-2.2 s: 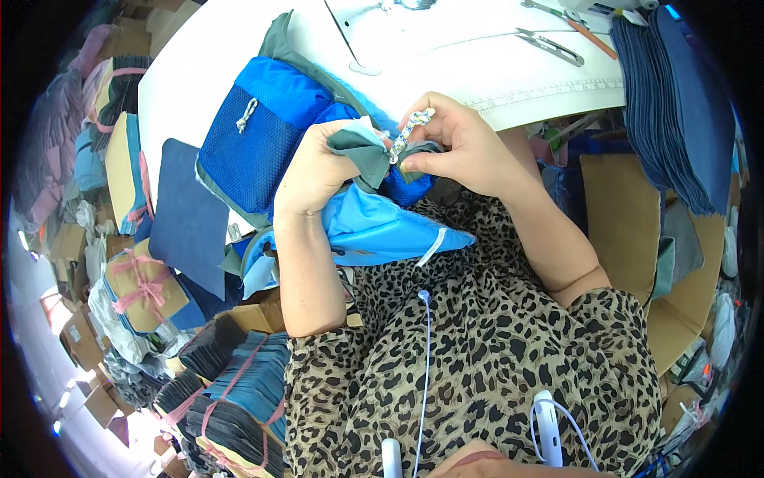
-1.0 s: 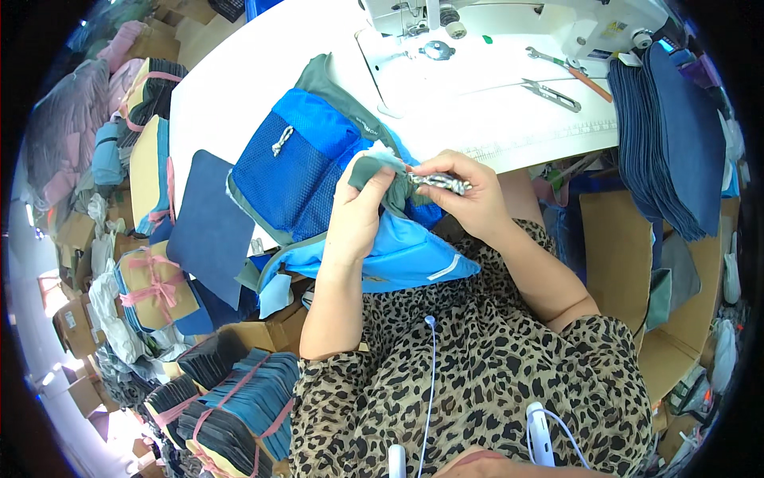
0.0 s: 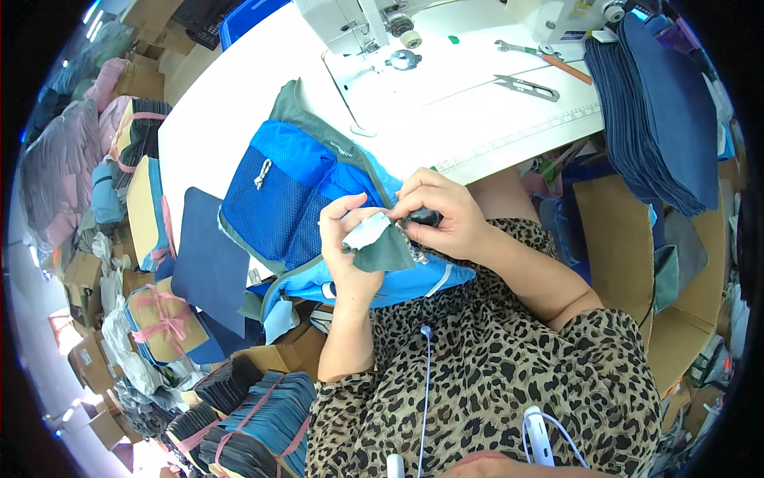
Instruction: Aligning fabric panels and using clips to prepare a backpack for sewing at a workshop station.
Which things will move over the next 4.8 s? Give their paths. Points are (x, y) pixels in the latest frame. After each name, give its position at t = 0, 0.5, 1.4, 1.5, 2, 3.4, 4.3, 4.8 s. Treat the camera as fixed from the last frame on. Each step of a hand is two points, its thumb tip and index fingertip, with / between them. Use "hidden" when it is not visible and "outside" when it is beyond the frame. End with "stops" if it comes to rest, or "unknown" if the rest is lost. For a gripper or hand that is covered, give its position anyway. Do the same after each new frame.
left hand: (388, 223)/(362, 198) (383, 205)/(359, 176) (383, 202)/(356, 173) (383, 205)/(358, 179) (381, 201)/(372, 188) (374, 205)/(377, 198) (382, 204)/(381, 196) (374, 203)/(375, 192)
right hand: (408, 227)/(396, 213) (388, 203)/(378, 174) (403, 211)/(391, 199) (389, 223)/(383, 196) (405, 183)/(401, 176) (391, 186)/(378, 162) (394, 188)/(401, 164) (397, 191)/(411, 175)

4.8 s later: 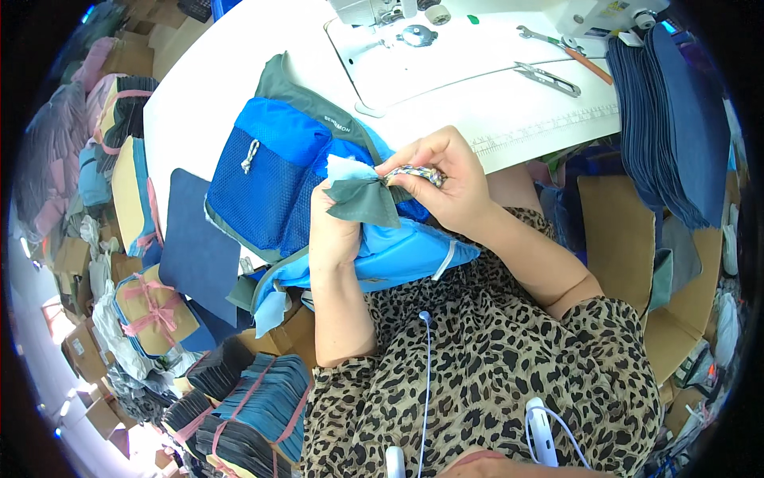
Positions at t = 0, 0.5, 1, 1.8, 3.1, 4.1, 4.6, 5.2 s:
left hand: (374, 185)/(374, 174) (371, 184)/(370, 170) (366, 179)/(368, 165) (356, 179)/(361, 172) (370, 184)/(369, 174) (388, 189)/(386, 180) stops
right hand: (400, 175)/(417, 159) (395, 172)/(406, 150) (363, 174)/(349, 144) (404, 202)/(394, 194) (403, 187)/(400, 158) (410, 185)/(400, 177) (411, 188)/(400, 170) (411, 185)/(394, 149)

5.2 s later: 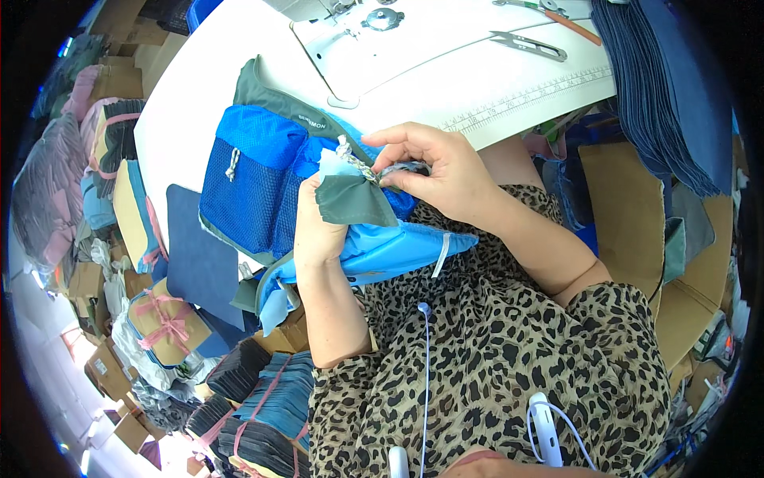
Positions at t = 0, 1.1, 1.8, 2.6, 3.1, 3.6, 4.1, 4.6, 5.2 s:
left hand: (367, 187)/(366, 173) (349, 176)/(348, 163) (354, 184)/(353, 175) (355, 186)/(353, 179) unknown
right hand: (391, 179)/(368, 144) (382, 184)/(365, 140) (385, 185)/(360, 130) (389, 185)/(390, 171) (389, 183)/(388, 174) (387, 187)/(390, 183) (387, 187)/(394, 183) (385, 186)/(387, 183) (382, 189)/(387, 183)

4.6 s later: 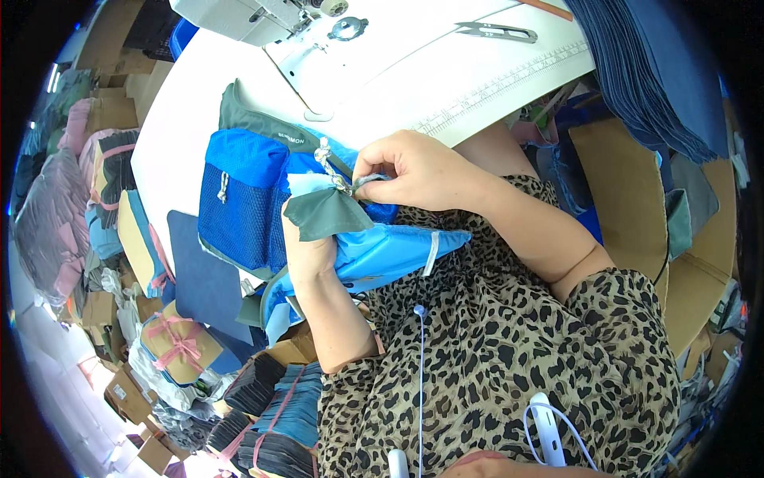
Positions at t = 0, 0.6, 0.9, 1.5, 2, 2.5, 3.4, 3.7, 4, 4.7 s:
left hand: (336, 197)/(334, 193) (338, 201)/(335, 192) (347, 201)/(341, 193) (353, 199)/(349, 188) (351, 198)/(349, 186) (362, 201)/(358, 184) (360, 193)/(355, 179) (365, 194)/(362, 184) stops
right hand: (366, 193)/(369, 190) (364, 196)/(369, 190) (371, 192)/(373, 187) (374, 189)/(370, 176) (377, 195)/(359, 185) (376, 186)/(363, 177) (382, 185)/(371, 181) (381, 185)/(378, 174) (382, 188)/(382, 176) (383, 187)/(375, 174)

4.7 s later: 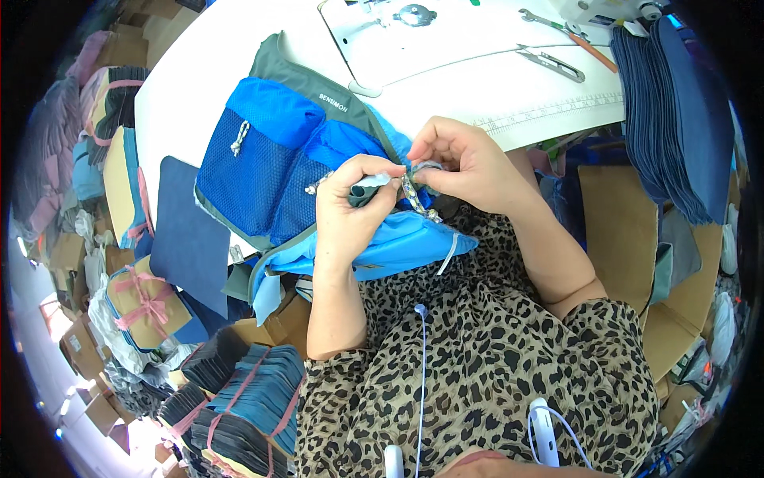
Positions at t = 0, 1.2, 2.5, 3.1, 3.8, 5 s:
left hand: (395, 183)/(398, 171) (398, 183)/(391, 152) (401, 186)/(375, 133) (400, 181)/(395, 164) (405, 185)/(382, 153) (402, 187)/(365, 147)
right hand: (420, 176)/(415, 162) (424, 184)/(411, 167) (425, 169)/(407, 158) (417, 171)/(412, 167) (419, 179)/(409, 163) (411, 194)/(411, 180)

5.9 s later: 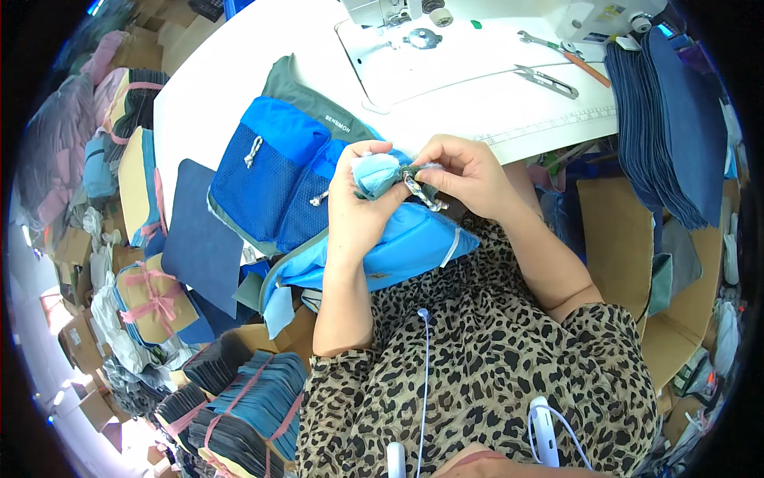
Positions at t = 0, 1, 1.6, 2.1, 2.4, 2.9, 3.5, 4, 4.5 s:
left hand: (411, 184)/(387, 150) (408, 184)/(381, 147) (400, 184)/(381, 159) (409, 182)/(381, 149) (404, 182)/(381, 156) (405, 179)/(388, 146) (372, 185)/(363, 145) (436, 249)/(389, 227) (340, 294)/(329, 270)
right hand: (420, 176)/(417, 171) (410, 183)/(410, 171) (406, 187)/(405, 179) (410, 181)/(408, 170) (407, 182)/(404, 172) (417, 162)/(413, 164) (409, 138)/(408, 144) (390, 115)/(391, 120) (415, 97)/(412, 99)

